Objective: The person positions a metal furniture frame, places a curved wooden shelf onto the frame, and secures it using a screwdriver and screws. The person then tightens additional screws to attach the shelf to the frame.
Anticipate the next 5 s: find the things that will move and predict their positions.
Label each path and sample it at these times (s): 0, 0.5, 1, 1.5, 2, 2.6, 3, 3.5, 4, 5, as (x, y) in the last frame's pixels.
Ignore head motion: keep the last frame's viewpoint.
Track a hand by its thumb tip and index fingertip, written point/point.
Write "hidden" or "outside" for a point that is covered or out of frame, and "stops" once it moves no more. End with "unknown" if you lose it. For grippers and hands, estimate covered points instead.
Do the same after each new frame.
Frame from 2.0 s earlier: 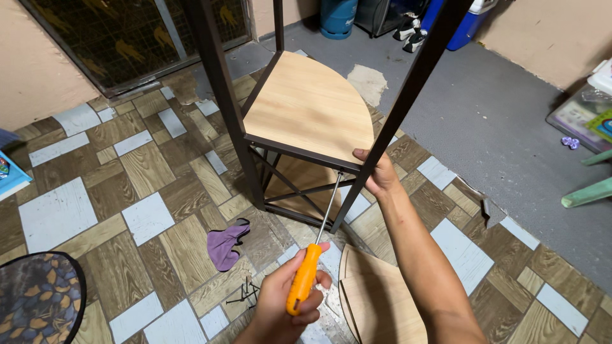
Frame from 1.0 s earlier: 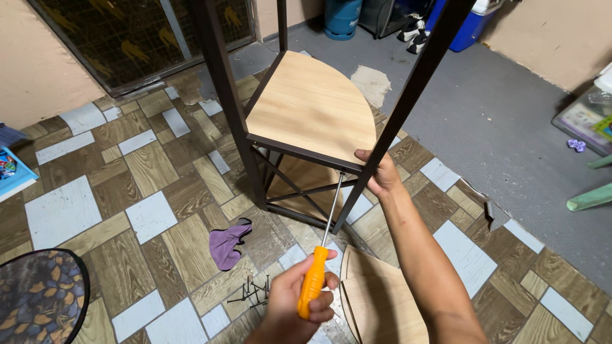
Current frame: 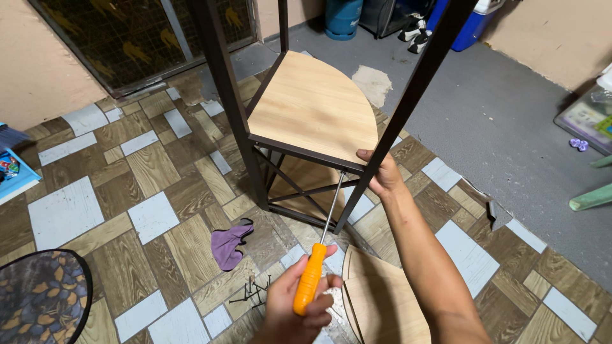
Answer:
orange-handled screwdriver: (318, 251) (319, 252) (319, 251) (324, 249) (321, 247) (330, 242) (323, 242) (323, 246) (318, 245) (324, 250)
left hand: (304, 262)/(331, 253) (324, 264)/(313, 244) (303, 257)/(328, 253) (325, 257)/(329, 251) (311, 250)/(332, 249) (330, 245)/(337, 246) (331, 250)/(327, 246) (317, 248)/(332, 240) (325, 252)/(320, 236) (324, 255)/(329, 242)
right hand: (360, 153)/(352, 136) (360, 153)/(352, 136) (361, 154)/(351, 138) (362, 151)/(353, 135) (362, 152)/(352, 135) (364, 149)/(356, 138) (371, 147)/(364, 140) (364, 150)/(358, 136) stops

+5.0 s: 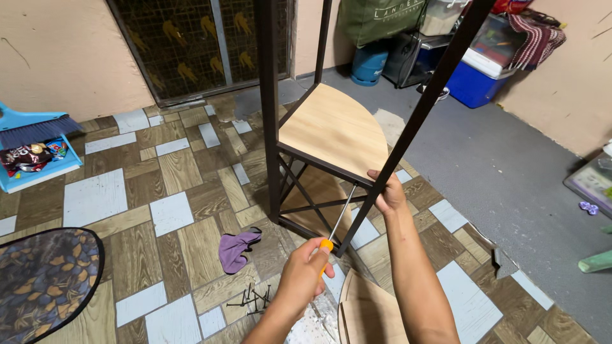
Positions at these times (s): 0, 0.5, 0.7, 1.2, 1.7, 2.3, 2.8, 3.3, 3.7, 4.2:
orange-handled screwdriver: (326, 247) (323, 244) (323, 248) (387, 308) (367, 266) (316, 251) (317, 250) (316, 250) (317, 252) (324, 250)
left hand: (325, 250)/(331, 242) (314, 252)/(320, 241) (315, 251)/(326, 249) (377, 307)/(379, 284) (365, 282)/(365, 255) (314, 257)/(311, 245) (316, 256)/(312, 243) (313, 254)/(314, 245) (304, 252)/(326, 253) (326, 260)/(317, 240)

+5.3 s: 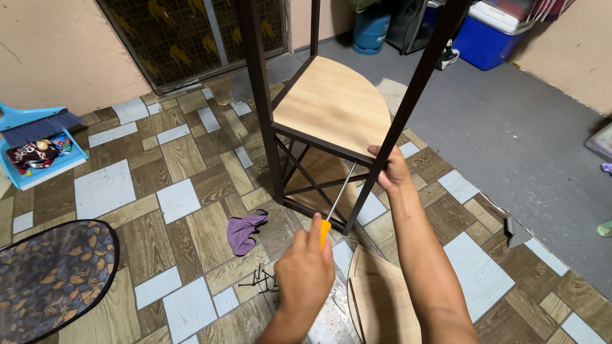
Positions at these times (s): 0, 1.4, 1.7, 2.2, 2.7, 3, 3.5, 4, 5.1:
left hand: (330, 245)/(317, 218) (318, 231)/(332, 223) (328, 241)/(321, 212) (315, 228)/(335, 225) (325, 237)/(316, 211) (330, 237)/(321, 205) (323, 230)/(319, 209) (320, 228)/(321, 214) (322, 224)/(326, 208)

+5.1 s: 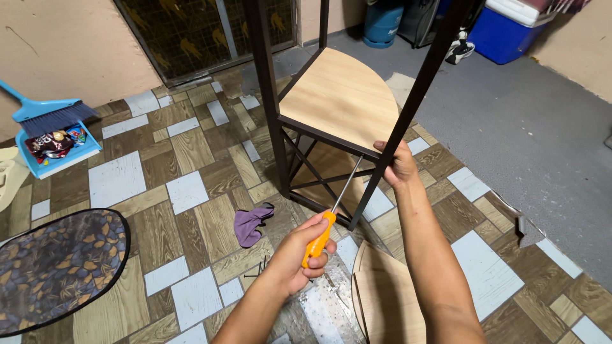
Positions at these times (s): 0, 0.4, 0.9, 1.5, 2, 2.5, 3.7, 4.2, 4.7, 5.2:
orange-handled screwdriver: (329, 219) (324, 218) (322, 224) (330, 220) (272, 205) (217, 131) (276, 76) (282, 92) (291, 112) (286, 112)
metal corner rack frame with wooden shelves: (335, 130) (334, 131) (333, 131) (333, 131) (335, 133) (334, 136) (332, 130) (343, 128) (350, 127) (344, 126)
left hand: (327, 222)/(332, 205) (326, 221)/(325, 201) (323, 239)/(323, 202) (332, 225)/(331, 204) (285, 215)/(284, 206) (237, 123)/(241, 121) (293, 80)/(291, 81) (300, 91)/(295, 98) (307, 104)/(303, 110) (305, 102)/(299, 114)
right hand: (377, 145)/(374, 127) (376, 146)/(373, 128) (376, 146)/(371, 127) (376, 146)/(372, 127) (380, 146)/(381, 136) (391, 128)/(388, 132) (429, 106)/(408, 113) (484, 66)/(452, 84) (499, 48)/(470, 53) (452, 86)/(461, 83)

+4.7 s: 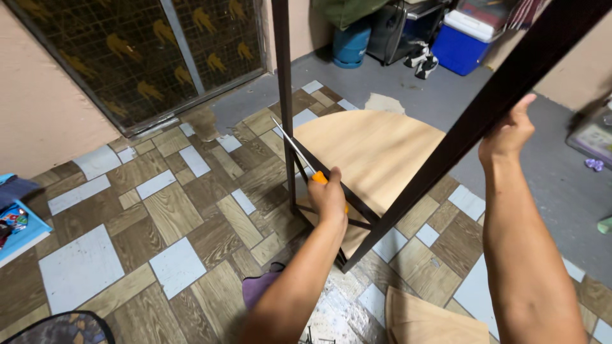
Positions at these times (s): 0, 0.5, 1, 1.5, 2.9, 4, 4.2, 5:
orange-handled screwdriver: (318, 177) (316, 180) (256, 212) (240, 210) (200, 201) (183, 211) (186, 218) (221, 207)
black screw: hidden hidden hidden hidden (293, 154) (292, 165) (290, 168) (293, 161)
left hand: (337, 167)/(330, 173) (338, 168)/(330, 181) (269, 202)/(268, 209) (254, 204)/(252, 210) (207, 208)/(209, 188) (184, 218)/(194, 196) (182, 221)/(193, 200) (210, 216)/(212, 206)
right hand: (535, 96)/(502, 101) (494, 136)/(493, 128) (355, 328)/(355, 317) outside/(315, 342) (310, 146)/(299, 150) (296, 151)/(299, 166) (291, 154)/(296, 170) (297, 161)/(293, 158)

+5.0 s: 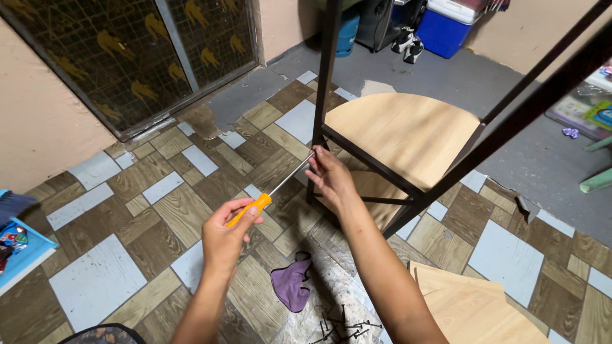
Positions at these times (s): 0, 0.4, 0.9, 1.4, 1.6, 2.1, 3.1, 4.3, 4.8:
orange-handled screwdriver: (262, 202) (264, 198) (261, 196) (265, 196) (267, 200) (261, 191) (269, 183) (269, 190) (266, 187)
black screw: (317, 151) (320, 149) (319, 150) (321, 146) (319, 148) (318, 147) (325, 141) stops
left hand: (254, 211)/(252, 202) (254, 205)/(255, 198) (247, 199)/(250, 196) (256, 203)/(255, 196) (251, 202)/(249, 196) (252, 200)/(244, 191) (247, 184)/(242, 181) (250, 195)/(242, 188) (247, 193)/(241, 186)
right hand: (321, 151)/(315, 148) (326, 148)/(320, 148) (347, 141)/(340, 141) (348, 141)/(340, 138) stops

